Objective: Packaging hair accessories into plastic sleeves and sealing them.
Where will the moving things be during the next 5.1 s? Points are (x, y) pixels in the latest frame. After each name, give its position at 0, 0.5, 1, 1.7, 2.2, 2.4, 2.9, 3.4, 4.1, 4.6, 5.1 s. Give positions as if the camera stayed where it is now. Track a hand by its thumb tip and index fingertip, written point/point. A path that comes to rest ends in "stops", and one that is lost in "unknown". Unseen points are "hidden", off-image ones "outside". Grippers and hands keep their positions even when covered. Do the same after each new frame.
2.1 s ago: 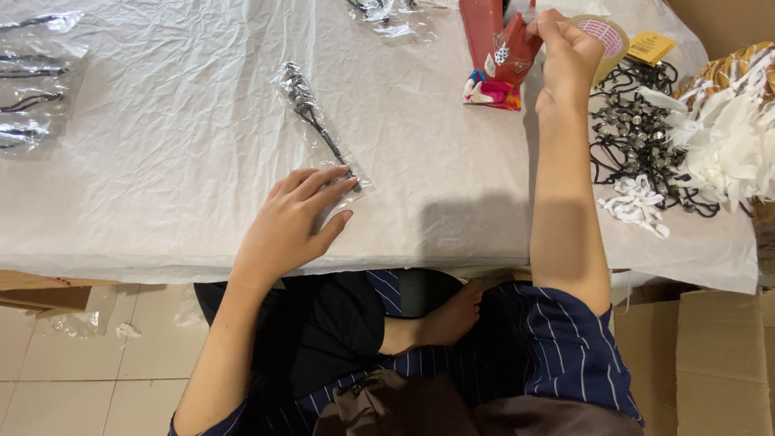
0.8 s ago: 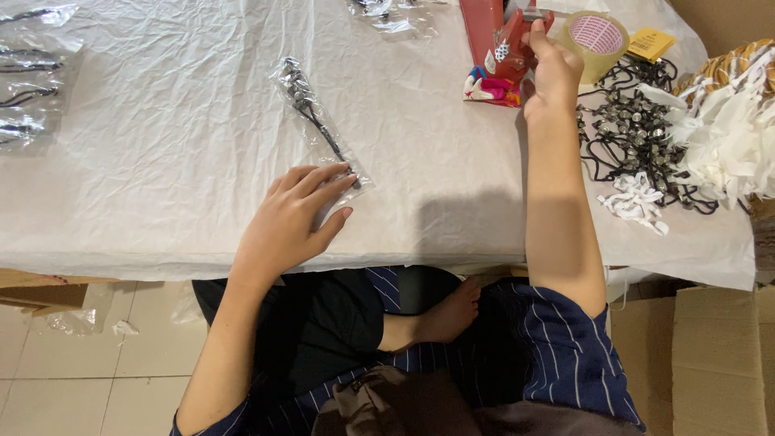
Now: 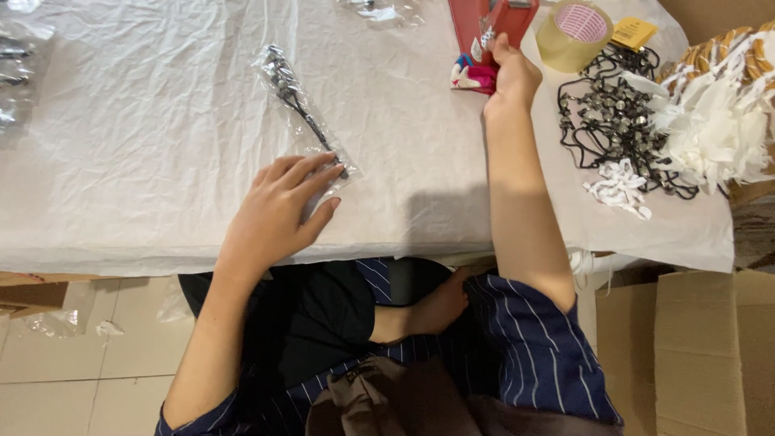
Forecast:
left hand: (337, 201)/(341, 168) (336, 198)/(340, 167) (334, 201)/(338, 170) (333, 201)/(337, 170) (335, 201)/(338, 171) (336, 202)/(341, 171) (337, 200)/(341, 173) (334, 194)/(337, 178) stops
right hand: (495, 34)/(495, 38) (502, 4)/(468, 13) (373, 75)/(373, 74) (348, 107)/(326, 61) (352, 96)/(353, 96) (349, 101)/(334, 83) (338, 108)/(336, 112) (308, 115)/(305, 116) (313, 136)/(319, 140) (317, 135)/(325, 143) (321, 134)/(328, 143)

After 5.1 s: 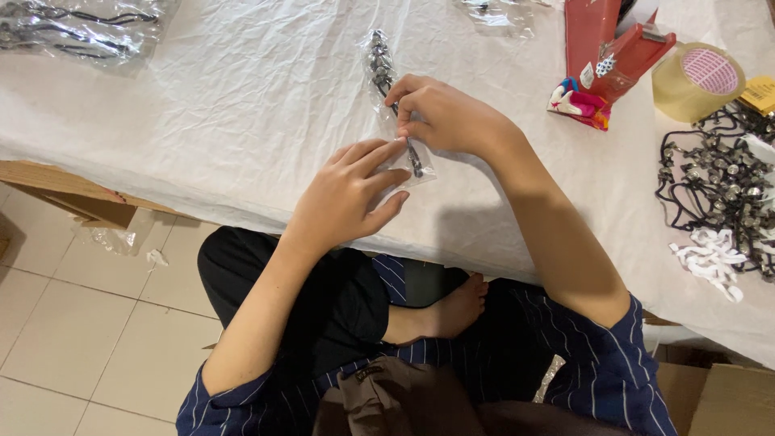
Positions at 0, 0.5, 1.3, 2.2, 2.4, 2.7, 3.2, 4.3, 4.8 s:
black beaded hair tie in clear plastic sleeve: (396, 107) (395, 107) (394, 104) (390, 101) (390, 100) (388, 100) (402, 102) (302, 79) (159, 6)
left hand: (407, 193)/(408, 177) (411, 198)/(410, 176) (411, 199)/(410, 172) (410, 199)/(407, 167) (410, 199)/(405, 159) (411, 205)/(403, 145) (389, 170)/(379, 130) (315, 71)/(302, 63) outside
right hand: (404, 126)/(408, 138) (407, 131)/(407, 137) (400, 128)/(406, 96) (401, 134)/(403, 99) (401, 132)/(404, 98) (402, 130)/(423, 127) (415, 111)/(421, 100) (363, 155)/(366, 160) (375, 145)/(348, 131)

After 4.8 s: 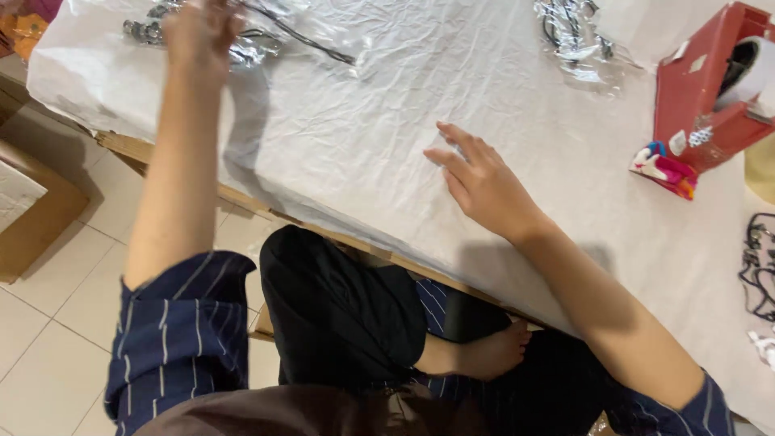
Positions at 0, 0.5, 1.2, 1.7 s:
black beaded hair tie in clear plastic sleeve: (281, 27) (255, 28) (224, 30) (230, 31)

